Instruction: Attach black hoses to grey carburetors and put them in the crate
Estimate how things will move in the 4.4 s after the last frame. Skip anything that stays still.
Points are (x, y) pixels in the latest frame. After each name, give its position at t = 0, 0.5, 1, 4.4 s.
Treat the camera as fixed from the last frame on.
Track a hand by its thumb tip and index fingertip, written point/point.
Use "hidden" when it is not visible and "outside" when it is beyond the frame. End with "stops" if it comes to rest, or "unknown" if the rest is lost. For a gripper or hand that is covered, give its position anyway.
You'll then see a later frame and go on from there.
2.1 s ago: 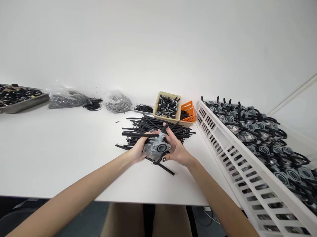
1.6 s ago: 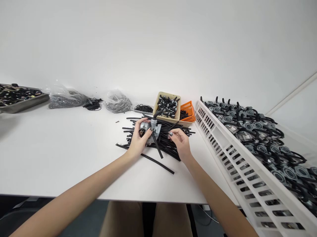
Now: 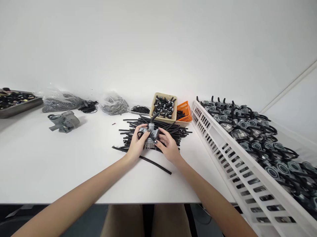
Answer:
grey carburetor: (150, 135) (151, 138) (191, 121) hidden
black rubber hose: (153, 138) (154, 141) (189, 124) hidden
left hand: (149, 130)/(147, 126) (148, 131)/(149, 127) (155, 145)/(159, 130) (158, 150)/(159, 148)
right hand: (154, 141)/(159, 128) (150, 149)/(157, 128) (186, 135)/(204, 114) (300, 124)/(301, 124)

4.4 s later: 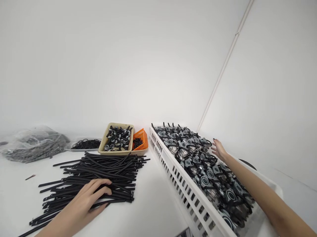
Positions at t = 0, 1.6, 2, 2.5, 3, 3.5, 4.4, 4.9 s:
grey carburetor: outside outside outside outside outside outside (97, 228) (103, 212)
metal cap with black rubber elbow: hidden hidden hidden hidden (127, 145) (124, 168) (120, 172) (115, 181)
left hand: (106, 200)/(109, 195) (107, 198)/(108, 195) (106, 199)/(109, 199) (113, 203)/(114, 197) (108, 205)/(108, 199) outside (101, 217)/(88, 226) outside/(112, 188)
right hand: (213, 139)/(214, 138) (208, 137)/(210, 136) (151, 141)/(147, 140) (126, 135)/(123, 136) (126, 146)/(131, 139) (121, 171)/(129, 162) (118, 170)/(124, 162) (112, 181)/(118, 173)

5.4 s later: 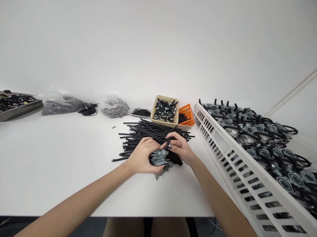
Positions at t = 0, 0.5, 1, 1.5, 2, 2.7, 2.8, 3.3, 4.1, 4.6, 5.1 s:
left hand: (163, 166)/(164, 152) (163, 163)/(163, 151) (161, 160)/(163, 151) (162, 160)/(162, 153) (161, 160)/(160, 154) (162, 160)/(160, 154) (162, 161)/(161, 153) (162, 161)/(161, 153) (161, 161)/(162, 152) (162, 159)/(160, 153) (163, 158)/(160, 154)
right hand: (169, 146)/(168, 140) (166, 147)/(166, 137) (166, 145)/(164, 142) (164, 150)/(160, 143) (167, 150)/(161, 144) (161, 152)/(161, 145) (162, 149)/(159, 146) (165, 152)/(163, 146) (167, 152)/(161, 145) (168, 147)/(161, 143) (166, 149)/(161, 144)

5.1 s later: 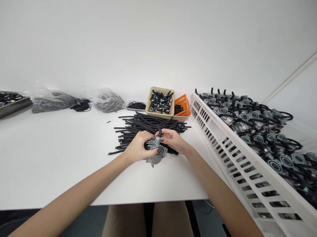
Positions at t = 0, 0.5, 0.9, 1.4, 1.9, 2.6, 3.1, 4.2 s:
right hand: (160, 140)/(156, 135) (163, 138)/(156, 133) (160, 140)/(156, 135) (161, 140)/(155, 132) (162, 138)/(155, 128) (161, 139)/(155, 129) (160, 140)/(156, 130) (158, 139)/(155, 135)

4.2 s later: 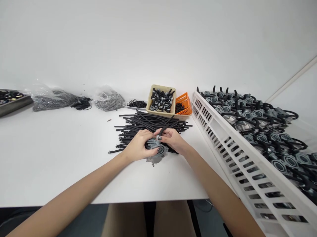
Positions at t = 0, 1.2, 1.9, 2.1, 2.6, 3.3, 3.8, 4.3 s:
right hand: (159, 138)/(155, 134) (161, 138)/(156, 134) (164, 138)/(163, 137) (163, 141)/(157, 133) (161, 140)/(157, 138) stops

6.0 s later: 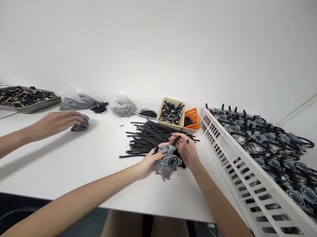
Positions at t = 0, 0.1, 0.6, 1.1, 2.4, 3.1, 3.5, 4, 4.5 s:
grey carburetor: (166, 163) (167, 163) (171, 180) (166, 162) (150, 138) (148, 139) stops
metal cap with black rubber elbow: (175, 142) (176, 143) (188, 168) (178, 147) (149, 121) (147, 122) (145, 121) stops
black rubber hose: hidden hidden hidden (193, 123) (190, 142) (193, 148) (194, 157) (188, 156) (194, 160)
left hand: (166, 152)/(171, 144) (165, 155)/(172, 146) (173, 183)/(180, 166) (168, 158)/(170, 148) (149, 132)/(145, 129) (145, 132)/(143, 130) (141, 131)/(140, 130) stops
right hand: (183, 138)/(173, 135) (181, 136)/(172, 135) (161, 148)/(160, 146) (189, 133)/(194, 125) (163, 144)/(163, 151) (160, 148)/(159, 152) (159, 148)/(158, 153) stops

